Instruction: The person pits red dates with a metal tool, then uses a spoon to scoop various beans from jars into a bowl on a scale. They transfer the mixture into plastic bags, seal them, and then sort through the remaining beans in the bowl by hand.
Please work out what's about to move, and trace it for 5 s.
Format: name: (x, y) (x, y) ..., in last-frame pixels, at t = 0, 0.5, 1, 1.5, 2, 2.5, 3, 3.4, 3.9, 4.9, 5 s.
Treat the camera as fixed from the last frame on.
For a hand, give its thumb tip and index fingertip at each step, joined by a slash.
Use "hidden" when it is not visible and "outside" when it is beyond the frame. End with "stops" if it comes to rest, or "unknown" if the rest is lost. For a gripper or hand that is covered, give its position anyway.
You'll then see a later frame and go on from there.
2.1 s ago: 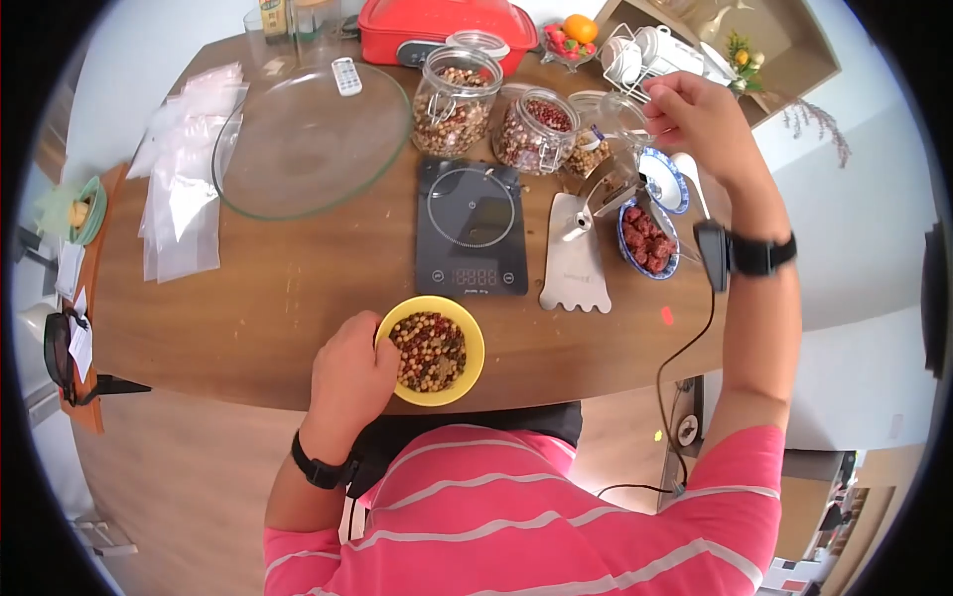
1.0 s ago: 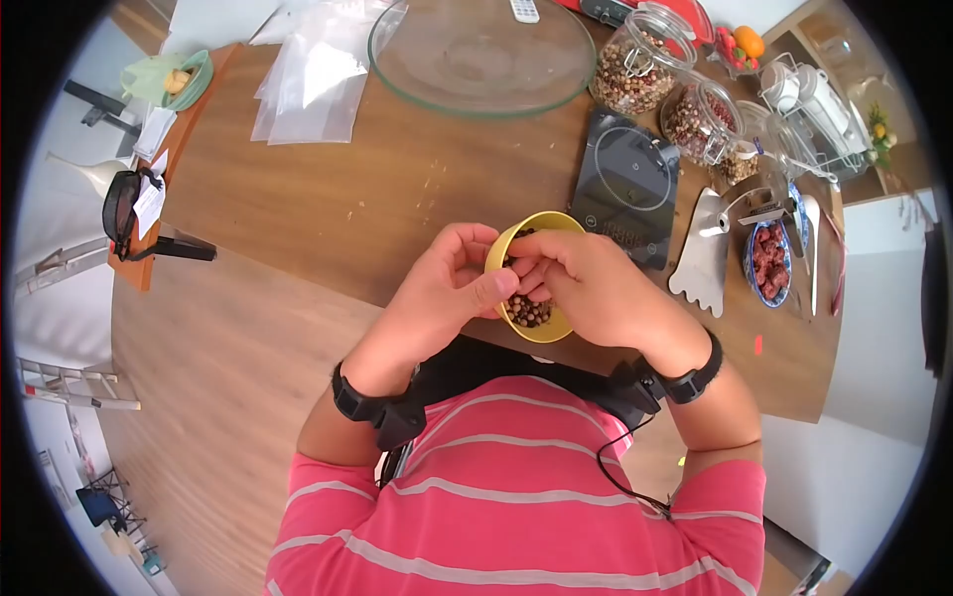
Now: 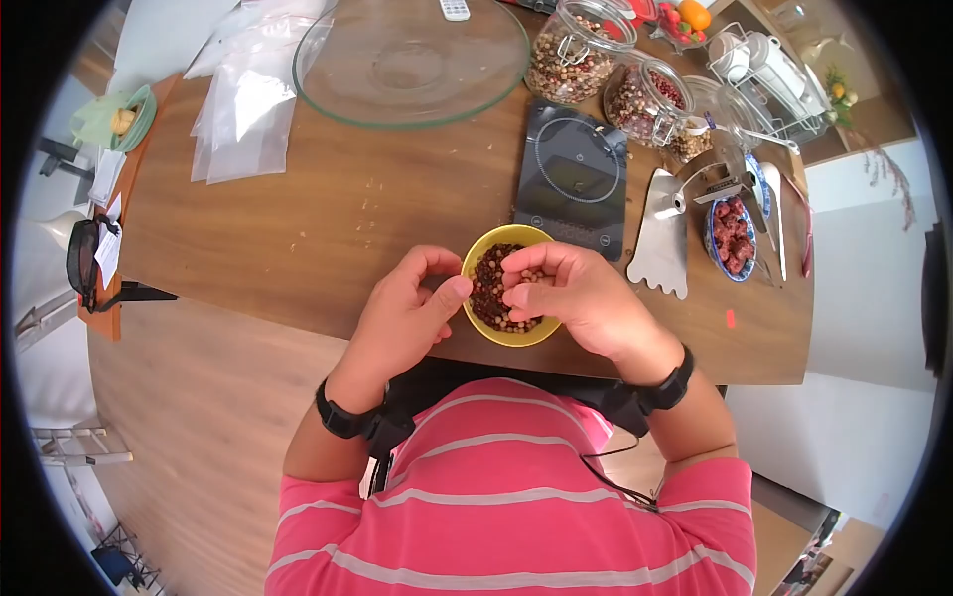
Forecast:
yellow bowl of mixed beans: (514, 286) (517, 288) (518, 290) (520, 288) (524, 288) (521, 288) (505, 302) (512, 294) (496, 262) (503, 277) (500, 278)
left hand: (466, 280)/(454, 269) (464, 287)/(458, 274) (463, 289)/(459, 276) (468, 300)/(457, 273) (484, 288)/(466, 267) (482, 284)/(467, 265) (455, 294)/(462, 266) (465, 287)/(458, 267) (458, 283)/(442, 241) (465, 283)/(454, 257) (463, 281)/(454, 254)
right hand: (519, 280)/(503, 269) (521, 265)/(497, 259) (536, 259)/(503, 258) (628, 212)/(595, 253) (776, 68)/(765, 89) (766, 67)/(743, 83) (754, 78)/(732, 56) (642, 2)/outside (587, 154)/(553, 157) outside (607, 58)/(577, 56)

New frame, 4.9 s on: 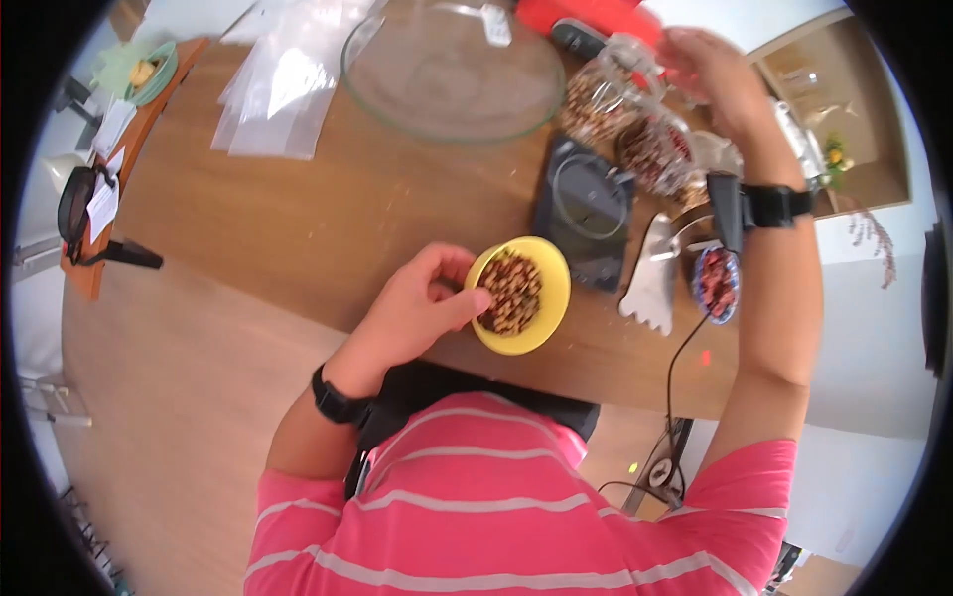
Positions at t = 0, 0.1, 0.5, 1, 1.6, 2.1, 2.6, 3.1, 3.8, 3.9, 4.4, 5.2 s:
left hand: (483, 295)/(472, 270) (483, 293)/(473, 268) (480, 281)/(476, 274) (478, 273)/(470, 274) (484, 279)/(473, 273) stops
right hand: (668, 35)/(653, 44) (649, 119)/(624, 112) (538, 310)/(516, 298) (532, 317)/(491, 312) (545, 259)/(512, 269) (562, 258)/(525, 258) (530, 297)/(515, 288) (535, 309)/(526, 303) (522, 307)/(513, 303) (519, 298)/(508, 298) (525, 288)/(507, 294) (765, 161)/(753, 152)

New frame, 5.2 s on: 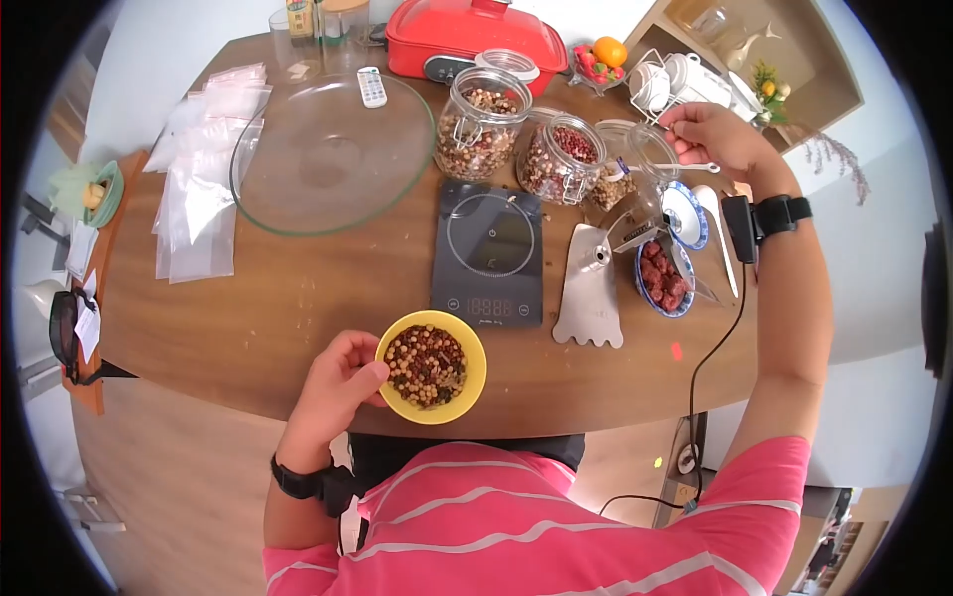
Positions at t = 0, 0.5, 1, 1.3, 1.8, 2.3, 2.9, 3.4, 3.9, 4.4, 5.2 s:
yellow bowl of mixed beans: (430, 367) (408, 333) (411, 359) (412, 367) (421, 374) (430, 377) stops
left hand: (384, 362)/(382, 346) (349, 307)/(384, 297) (368, 346)/(380, 322) (360, 345)/(373, 335) (371, 363)/(369, 346) (381, 366)/(376, 356) (382, 371)/(376, 356) (382, 371)/(375, 356) (400, 383)/(395, 365) (443, 383)/(448, 372) (385, 372)/(375, 354)
right hand: (674, 128)/(659, 123) (703, 91)/(685, 83) (439, 357)/(404, 341) (434, 390)/(401, 386) (410, 387)/(376, 374) (421, 383)/(402, 363) (429, 384)/(416, 375) (415, 381)/(404, 376) (450, 377)/(414, 347) (477, 412)/(420, 352) (510, 354)/(489, 348)

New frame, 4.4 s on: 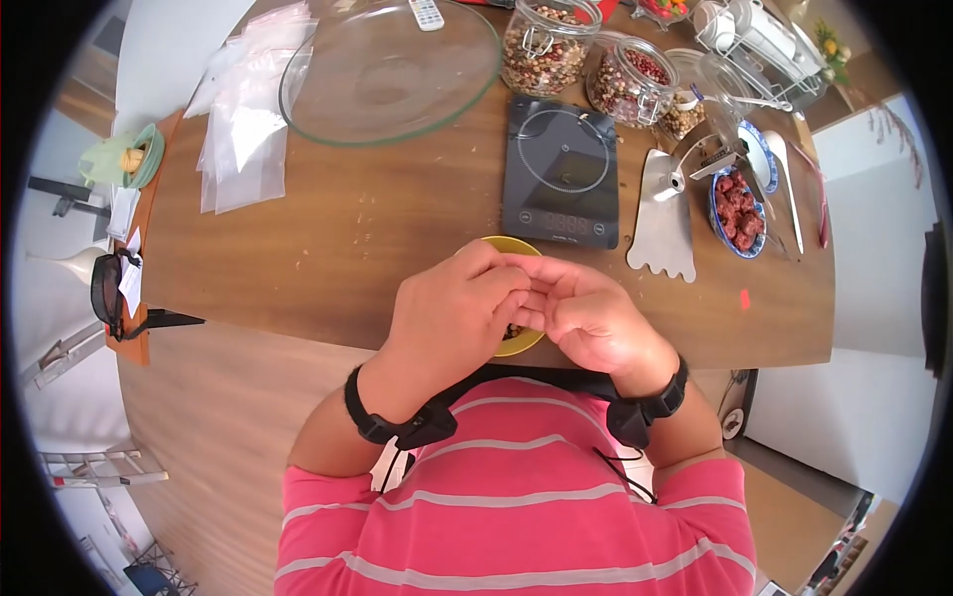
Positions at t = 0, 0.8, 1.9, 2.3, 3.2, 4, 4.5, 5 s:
yellow bowl of mixed beans: (506, 298) (500, 295) (520, 165) (512, 164) (500, 181) (504, 184) (515, 196) (523, 219)
left hand: (515, 295)/(521, 282) (449, 285)/(438, 266) (477, 200)/(472, 150) (472, 177)/(481, 160) (431, 148)/(471, 165) (441, 158)/(475, 165) (470, 171)/(481, 181) (482, 181)/(486, 210)
right hand: (552, 328)/(491, 259) (597, 254)/(573, 248) (727, 84)/(721, 82) (729, 87)/(722, 84) (761, 34)/(743, 40) (616, 36)/(618, 36) (555, 189)/(529, 178) (527, 234)/(494, 227)

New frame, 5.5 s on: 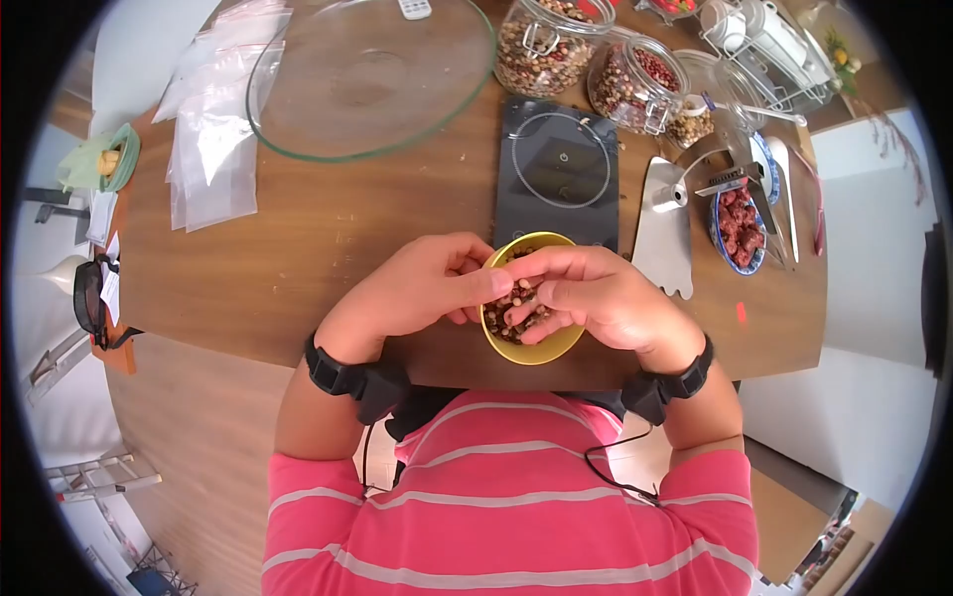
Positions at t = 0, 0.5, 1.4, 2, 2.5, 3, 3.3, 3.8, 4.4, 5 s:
yellow bowl of mixed beans: (533, 298) (533, 318) (543, 318) stops
left hand: (508, 275)/(500, 276) (514, 292)/(500, 279) (552, 337)/(565, 321) (546, 329)/(548, 317) (536, 329)/(548, 313) (534, 327)/(556, 312) (543, 328)/(568, 313) (531, 322)/(551, 298) (558, 339)/(565, 320) (571, 333)/(583, 316)
right hand: (537, 288)/(501, 275) (585, 292)/(536, 285) (566, 329)/(541, 307) (563, 326)/(544, 307) (561, 322)/(541, 306) (591, 300)/(545, 293) (593, 303)/(541, 297) (574, 323)/(545, 302) (592, 307)/(549, 298) (645, 291)/(570, 291)

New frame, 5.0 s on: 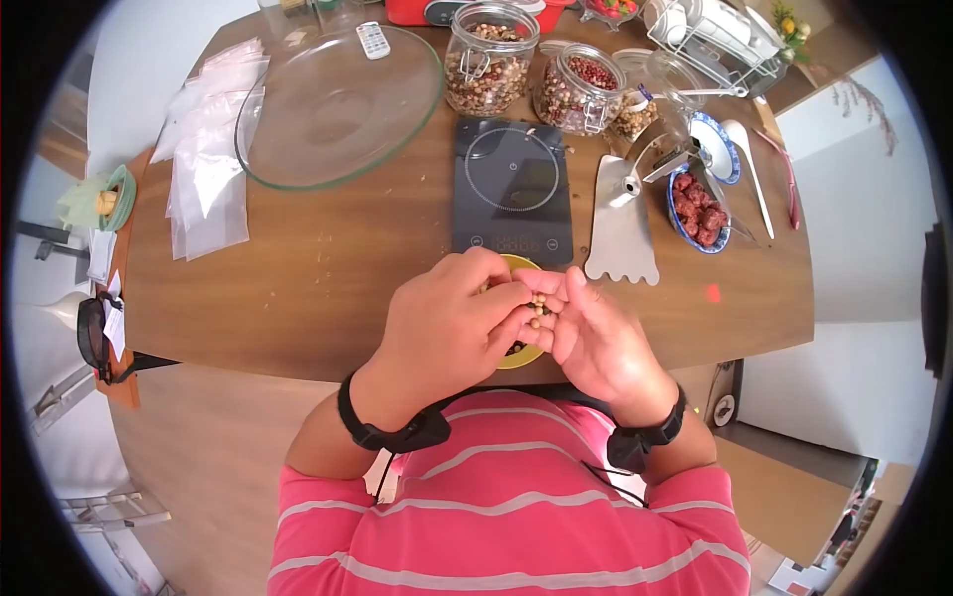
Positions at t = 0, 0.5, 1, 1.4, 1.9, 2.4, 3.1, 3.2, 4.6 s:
yellow bowl of mixed beans: (502, 310) (502, 310) (502, 310) (502, 310) (502, 310) (502, 310) (496, 321) (488, 307) (489, 295)
left hand: (517, 313)/(525, 295) (494, 318)/(504, 303) (512, 314)/(528, 300) (510, 318)/(519, 309) (547, 322)/(552, 312) (503, 306)/(504, 299) (450, 300)/(437, 296) (446, 290)/(441, 283) (450, 300)/(443, 267)
right hand: (580, 265)/(515, 276) (580, 276)/(525, 281) (574, 281)/(515, 283) (574, 281)/(514, 283) (583, 276)/(522, 270) (586, 275)/(532, 284) (730, 35)/(723, 62) (704, 31)/(701, 58) (522, 307)/(493, 284)

